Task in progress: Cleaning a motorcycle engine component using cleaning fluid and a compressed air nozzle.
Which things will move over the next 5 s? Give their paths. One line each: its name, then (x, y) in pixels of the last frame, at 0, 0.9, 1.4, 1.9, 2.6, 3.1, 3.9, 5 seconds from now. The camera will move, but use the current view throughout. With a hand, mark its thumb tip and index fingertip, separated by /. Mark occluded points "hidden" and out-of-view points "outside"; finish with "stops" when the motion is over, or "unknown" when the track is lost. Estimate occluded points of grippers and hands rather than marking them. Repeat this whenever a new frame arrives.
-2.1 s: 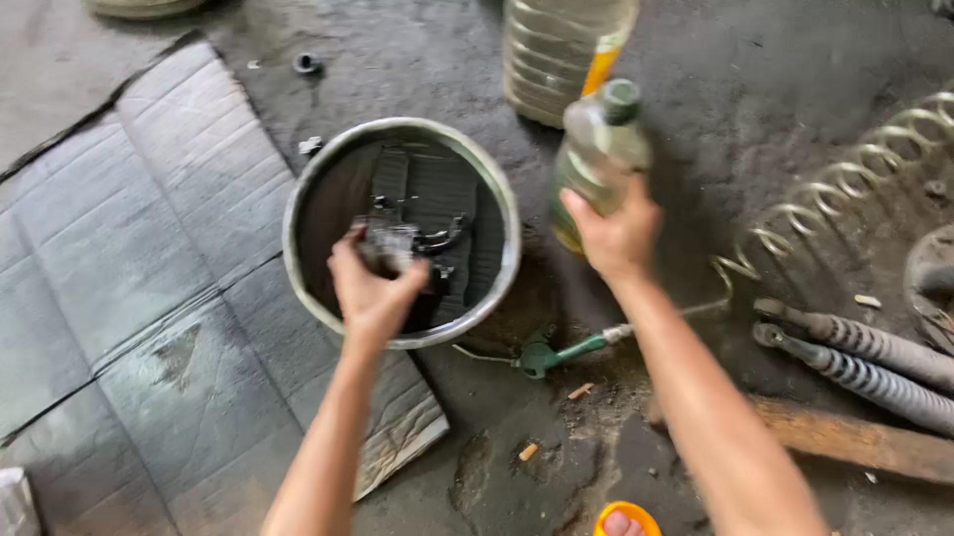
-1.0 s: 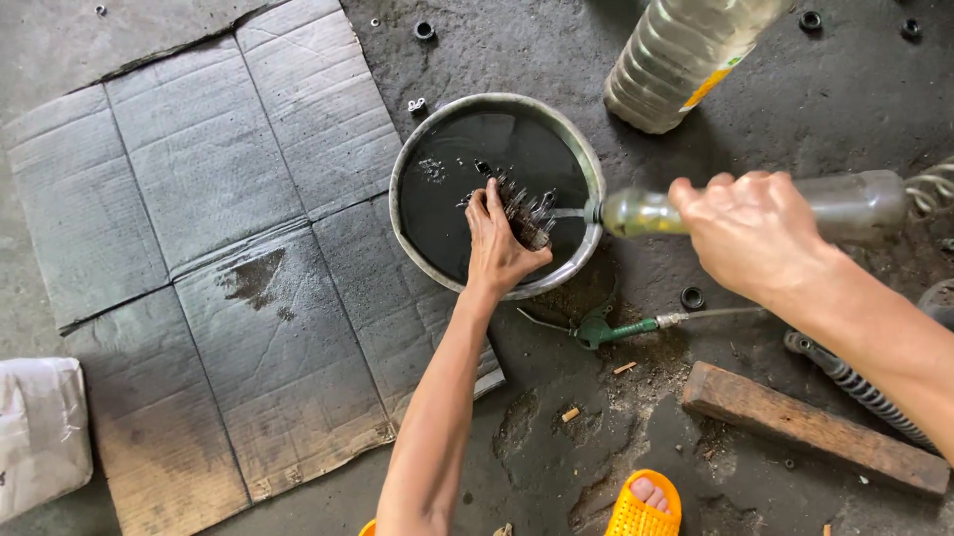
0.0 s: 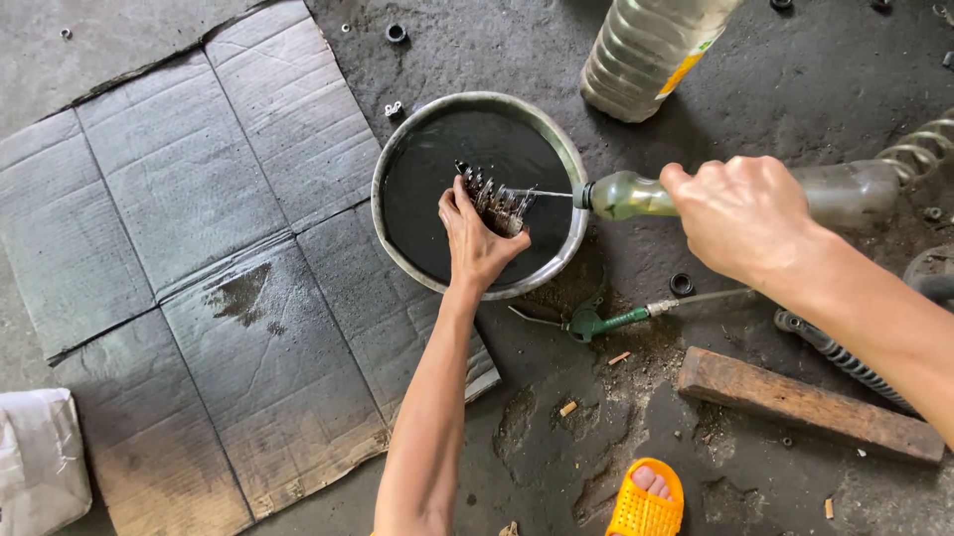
plastic squeeze bottle with green cap: (742, 195) (721, 180) (740, 191) (726, 221) (719, 216) (720, 203) (702, 250) (655, 164)
bundle of silvery metal chain links: (493, 203) (508, 204) (509, 202) (486, 197) (472, 197) (475, 203) (477, 198) (491, 147)
left hand: (524, 232)/(458, 177) (536, 232)/(475, 168) (538, 236)/(475, 175) (513, 227)/(450, 176) (498, 205)/(462, 177) (471, 203)/(478, 183) (471, 153)/(470, 181) (514, 185)/(462, 96)
right hand: (701, 191)/(692, 175) (678, 177)/(674, 168) (712, 183)/(698, 172) (699, 221)/(677, 201) (696, 222)/(676, 207) (689, 205)/(677, 194) (687, 253)/(656, 226) (610, 312)/(612, 301)

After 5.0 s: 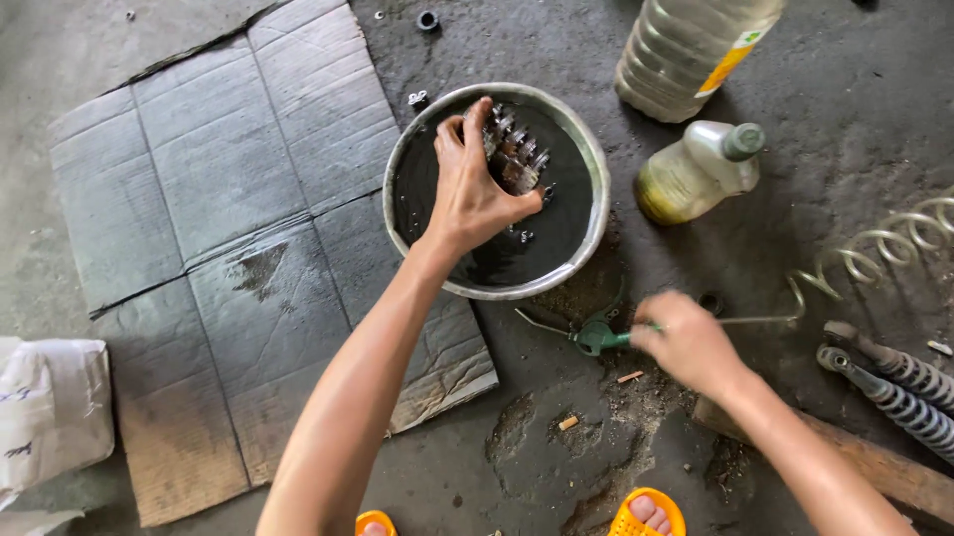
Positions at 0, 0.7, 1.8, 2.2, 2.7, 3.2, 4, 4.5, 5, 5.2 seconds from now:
green air blow gun with coiled hose: (604, 338) (636, 370) (516, 411) (455, 285) (424, 293) (404, 279) (393, 261) (403, 255) (425, 275) (428, 291)
bundle of silvery metal chain links: (513, 152) (500, 151) (456, 134) (322, 223) (337, 232) (345, 233) (361, 237) (369, 235) (353, 235) (349, 228)
left hand: (535, 192)/(486, 98) (530, 195)/(472, 109) (487, 158)/(423, 104) (347, 247)/(294, 203) (364, 259)/(314, 211) (372, 261)/(327, 210) (385, 266)/(327, 210) (394, 271)/(334, 210) (378, 260)/(323, 205) (370, 243)/(324, 207)
right hand: (635, 334)/(640, 321) (655, 377)/(659, 364) (520, 437)/(509, 421) (426, 307)/(440, 320) (401, 301)/(422, 345) (380, 296)/(412, 342) (372, 264)/(399, 312) (378, 272)/(404, 307) (400, 293)/(431, 336) (401, 308)/(433, 341)

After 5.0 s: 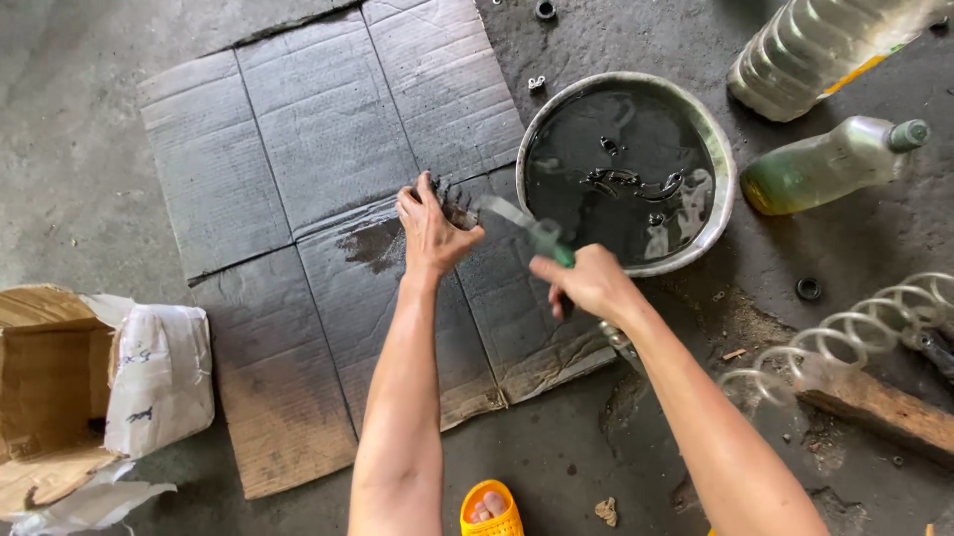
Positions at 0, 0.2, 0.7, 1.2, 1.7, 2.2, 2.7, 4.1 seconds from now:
green air blow gun with coiled hose: (553, 244) (557, 259) (541, 286) (544, 273) (518, 276) (532, 282) (532, 267) (530, 266)
bundle of silvery metal chain links: (455, 205) (446, 199) (440, 208) (445, 217) (449, 218) (433, 211) (430, 226) (421, 209)
left hand: (477, 232)/(426, 173) (469, 215)/(418, 176) (456, 189)/(424, 192) (450, 185)/(445, 203) (451, 183)/(445, 204) (438, 172)/(427, 195) (450, 211)/(425, 200) (407, 194)/(420, 197)
right hand: (529, 261)/(553, 305) (532, 275)/(559, 309) (534, 307)/(564, 326) (528, 292)/(560, 308) (520, 297)/(540, 296) (526, 305)/(550, 317) (528, 291)/(569, 310) (523, 282)/(549, 309)

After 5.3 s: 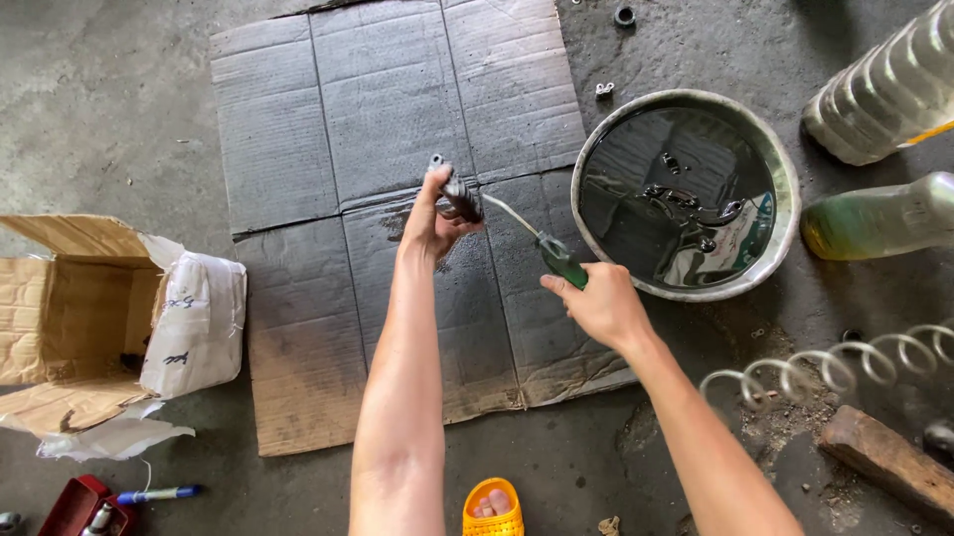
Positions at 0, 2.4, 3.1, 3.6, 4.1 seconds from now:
green air blow gun with coiled hose: (560, 261) (573, 377) (693, 338) (768, 318) (768, 318)
bundle of silvery metal chain links: (456, 197) (66, 307) hidden hidden hidden
bundle of black oily chain links: (686, 203) (686, 203) (686, 203) (686, 203) (712, 220)
left hand: (445, 165)/(455, 181) (55, 281)/(43, 282) (365, 221)/(327, 164) (623, 234)/(600, 209) (700, 242)/(707, 204)
right hand: (551, 276)/(569, 310) (613, 395)/(611, 379) (707, 363)/(695, 325) (711, 234)/(714, 197) (713, 202)/(717, 221)

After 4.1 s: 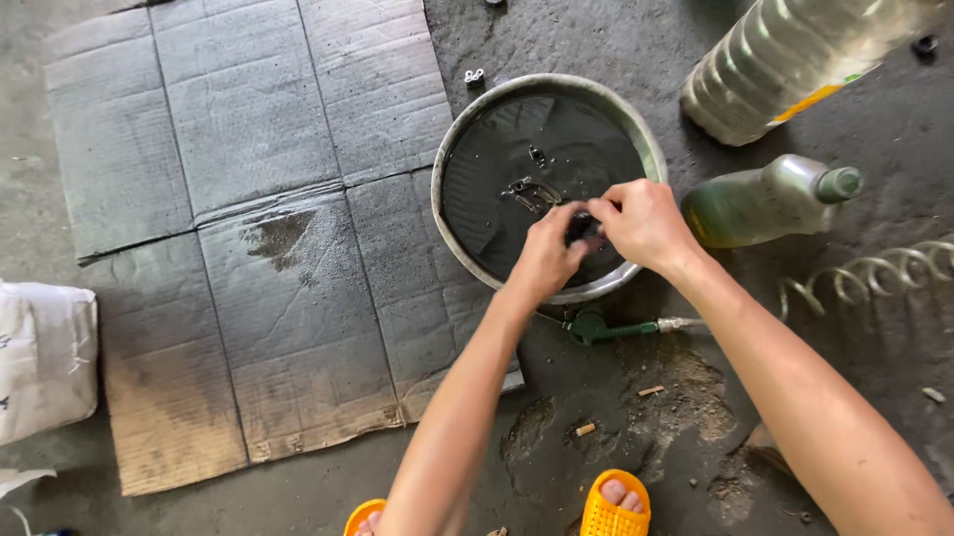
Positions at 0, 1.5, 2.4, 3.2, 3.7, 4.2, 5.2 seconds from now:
bundle of black oily chain links: (580, 226) (508, 231) (542, 220) (561, 220) (542, 227) (549, 227) (536, 224)
left hand: (583, 245)/(589, 205) (513, 219)/(509, 216) (558, 218)/(547, 208) (570, 212)/(557, 209) (542, 224)/(544, 204) (559, 224)/(551, 211) (543, 227)/(540, 209)
right hand: (591, 203)/(599, 222) (569, 214)/(571, 200) (587, 193)/(586, 187) (598, 213)/(596, 216) (639, 202)/(641, 199) (589, 202)/(589, 205) (632, 192)/(635, 171)

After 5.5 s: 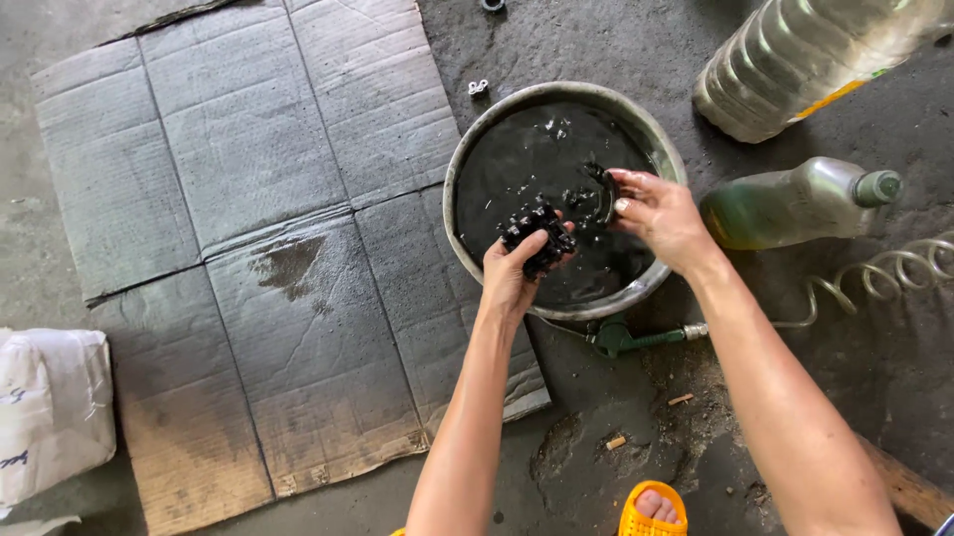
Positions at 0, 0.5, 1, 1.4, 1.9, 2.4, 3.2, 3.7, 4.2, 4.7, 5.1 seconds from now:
bundle of black oily chain links: (537, 237) (530, 245) (530, 226) (499, 239) (503, 239) (520, 237) (533, 222) (547, 221) (531, 228) (536, 213) (536, 168)
left hand: (546, 234)/(542, 216) (540, 246)/(529, 239) (495, 191)/(526, 204) (433, 208)/(494, 197) (447, 211)/(504, 202) (456, 211)/(510, 206) (449, 194)/(528, 191) (569, 188)/(531, 185) (529, 184)/(520, 189) (553, 192)/(503, 180) (567, 209)/(519, 116)
right hand: (612, 207)/(610, 166) (551, 239)/(556, 219) (506, 249)/(541, 208) (551, 204)/(561, 175) (584, 207)/(584, 187) (556, 207)/(548, 187) (516, 248)/(552, 182) (550, 215)/(550, 188) (561, 223)/(576, 178) (543, 237)/(554, 214) (593, 228)/(596, 221)

